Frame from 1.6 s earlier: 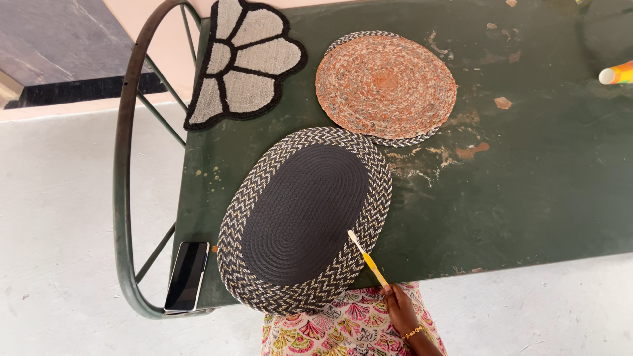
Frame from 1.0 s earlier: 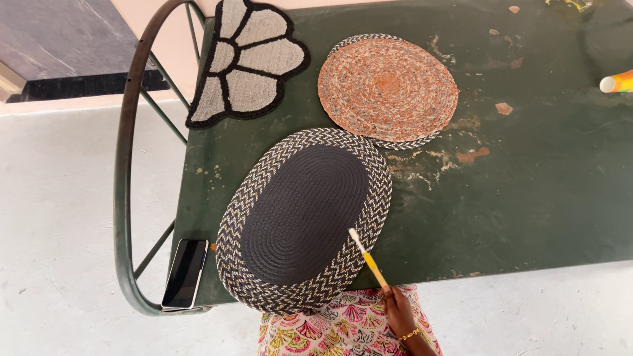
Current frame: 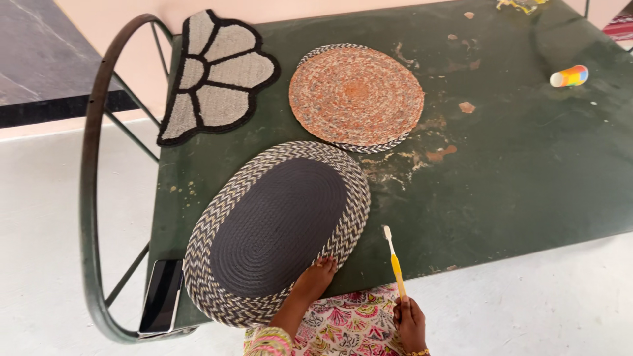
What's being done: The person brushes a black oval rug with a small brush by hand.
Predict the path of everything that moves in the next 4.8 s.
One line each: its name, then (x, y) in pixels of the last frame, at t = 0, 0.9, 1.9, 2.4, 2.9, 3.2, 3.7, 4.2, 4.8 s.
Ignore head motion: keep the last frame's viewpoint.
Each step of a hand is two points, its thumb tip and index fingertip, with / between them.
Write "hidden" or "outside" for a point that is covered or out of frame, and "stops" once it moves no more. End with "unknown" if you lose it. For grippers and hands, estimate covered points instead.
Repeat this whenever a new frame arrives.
yellow and white toothbrush: (397, 266) (319, 260) (310, 274) (370, 240) (356, 241) (370, 240) (346, 236) (288, 275) (368, 243)
left hand: (325, 275)/(334, 259) (306, 292)/(319, 276) (322, 299)/(301, 271) (303, 290)/(291, 270) (304, 293)/(300, 273) (305, 295)/(300, 276) (302, 294)/(297, 274) (302, 298)/(304, 276) (306, 293)/(301, 273)
right hand: (406, 295)/(394, 300) (327, 279)/(329, 277) (325, 281)/(327, 291) (367, 257)/(363, 260) (365, 254)/(360, 256) (369, 256)/(366, 258) (355, 250)/(351, 255) (308, 280)/(308, 285) (370, 258)/(364, 263)

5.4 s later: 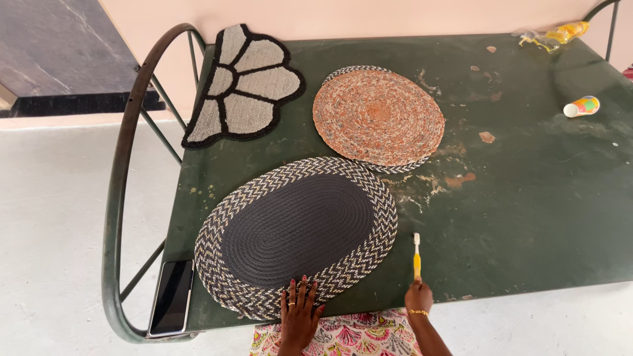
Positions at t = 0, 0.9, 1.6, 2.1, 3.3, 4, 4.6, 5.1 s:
yellow and white toothbrush: (417, 263) (376, 249) (422, 253) (323, 268) (403, 232) (400, 236) (319, 254) (338, 241)
right hand: (414, 274)/(409, 281) (380, 269)/(374, 276) (414, 265)/(407, 266) (343, 276)/(337, 282) (405, 247)/(397, 250) (404, 248)/(398, 254) (338, 262)/(336, 267) (350, 266)/(340, 267)

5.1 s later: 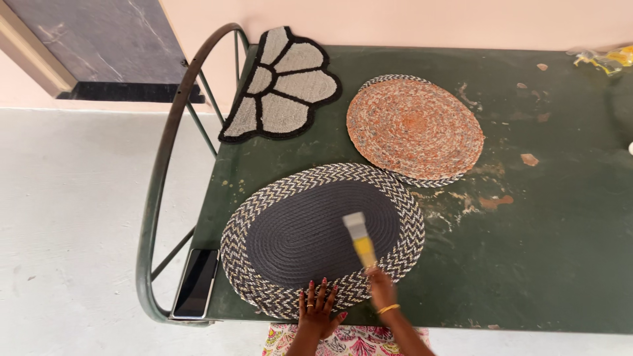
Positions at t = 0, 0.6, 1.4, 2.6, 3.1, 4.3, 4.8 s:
yellow and white toothbrush: (364, 248) (398, 248) (328, 251) (315, 256) (419, 229) (319, 236) (404, 225)
left hand: (345, 314)/(335, 289) (345, 314)/(334, 286) (346, 329)/(333, 289) (345, 333)/(332, 294) (346, 333)/(333, 290) stops
right hand: (374, 275)/(364, 274) (402, 265)/(397, 277) (345, 266)/(342, 271) (330, 268)/(331, 262) (416, 244)/(420, 238) (330, 247)/(327, 249) (402, 234)/(401, 232)

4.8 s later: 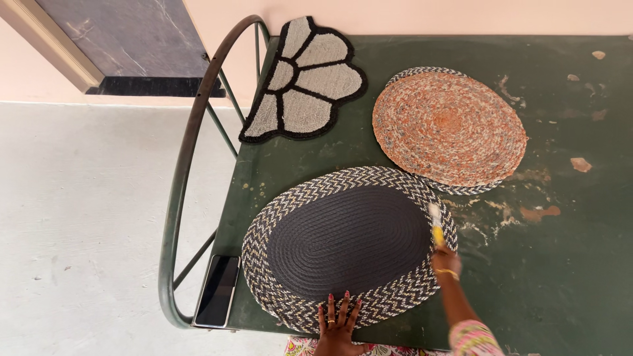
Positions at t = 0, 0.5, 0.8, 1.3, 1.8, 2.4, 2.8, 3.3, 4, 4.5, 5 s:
black oval rug with zigzag border: (349, 245) (349, 245) (349, 245) (349, 245) (349, 245) (344, 245) (353, 251) (370, 242) (354, 236) stops
yellow and white toothbrush: (438, 234) (363, 255) (422, 260) (375, 287) (450, 273) (446, 280) (463, 270) (443, 298) (362, 301) (406, 322) (398, 310)
left hand: (373, 347)/(358, 302) (373, 350)/(360, 302) (375, 349)/(361, 302) (374, 348)/(361, 302) (373, 337)/(361, 302) (364, 325)/(374, 300) (360, 322)/(380, 307) (338, 299)/(348, 290) (352, 325)/(351, 299) (384, 333)/(362, 302) (381, 336)/(363, 304)
right hand: (436, 244)/(435, 241) (377, 269)/(372, 263) (428, 275)/(424, 271) (395, 302)/(389, 295) (447, 291)/(447, 282) (432, 288)/(451, 298) (438, 277)/(440, 288) (417, 311)/(421, 326) (359, 312)/(365, 332) (416, 338)/(416, 338) (409, 331)/(408, 330)

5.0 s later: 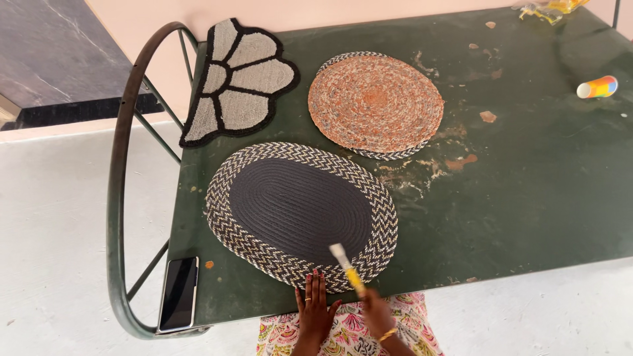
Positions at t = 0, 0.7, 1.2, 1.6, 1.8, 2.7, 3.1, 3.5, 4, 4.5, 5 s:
yellow and white toothbrush: (352, 276) (393, 251) (329, 277) (416, 241) (364, 239) (369, 239) (312, 268) (398, 228) (313, 269) (404, 227) (310, 263)
right hand: (363, 291)/(363, 291) (399, 267)/(400, 271) (346, 284)/(346, 287) (415, 250)/(414, 255) (377, 258)/(376, 260) (378, 257)/(377, 254) (334, 276)/(321, 262) (401, 245)/(404, 232) (334, 277)/(323, 265) (406, 240)/(408, 231) (337, 275)/(324, 259)

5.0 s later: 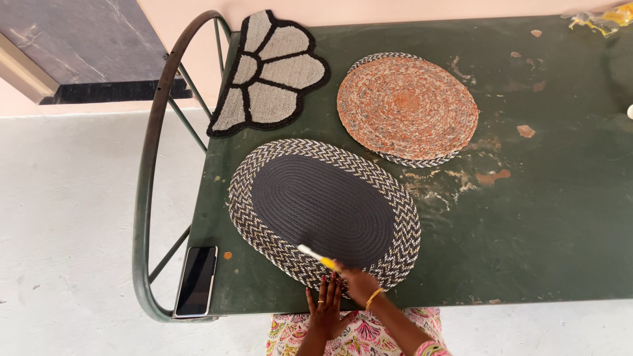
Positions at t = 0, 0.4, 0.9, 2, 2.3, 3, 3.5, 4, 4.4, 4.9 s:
yellow and white toothbrush: (327, 262) (421, 228) (315, 260) (414, 248) (423, 243) (401, 277) (410, 280) (409, 284) (399, 283) (369, 286)
left hand: (358, 313)/(339, 282) (359, 313)/(340, 280) (355, 325)/(339, 281) (355, 311)/(333, 277) (318, 266)/(287, 270) (257, 267)/(231, 254) (254, 279)/(228, 258) (350, 318)/(334, 273) (358, 318)/(357, 287) (353, 305)/(356, 292)
right hand: (354, 277)/(341, 259) (423, 247)/(425, 233) (339, 268)/(331, 257) (400, 257)/(415, 267) (408, 254)/(414, 263) (390, 285)/(399, 293) (401, 287)/(407, 297) (400, 291)/(405, 306) (393, 293)/(396, 303) (378, 297)/(381, 302)

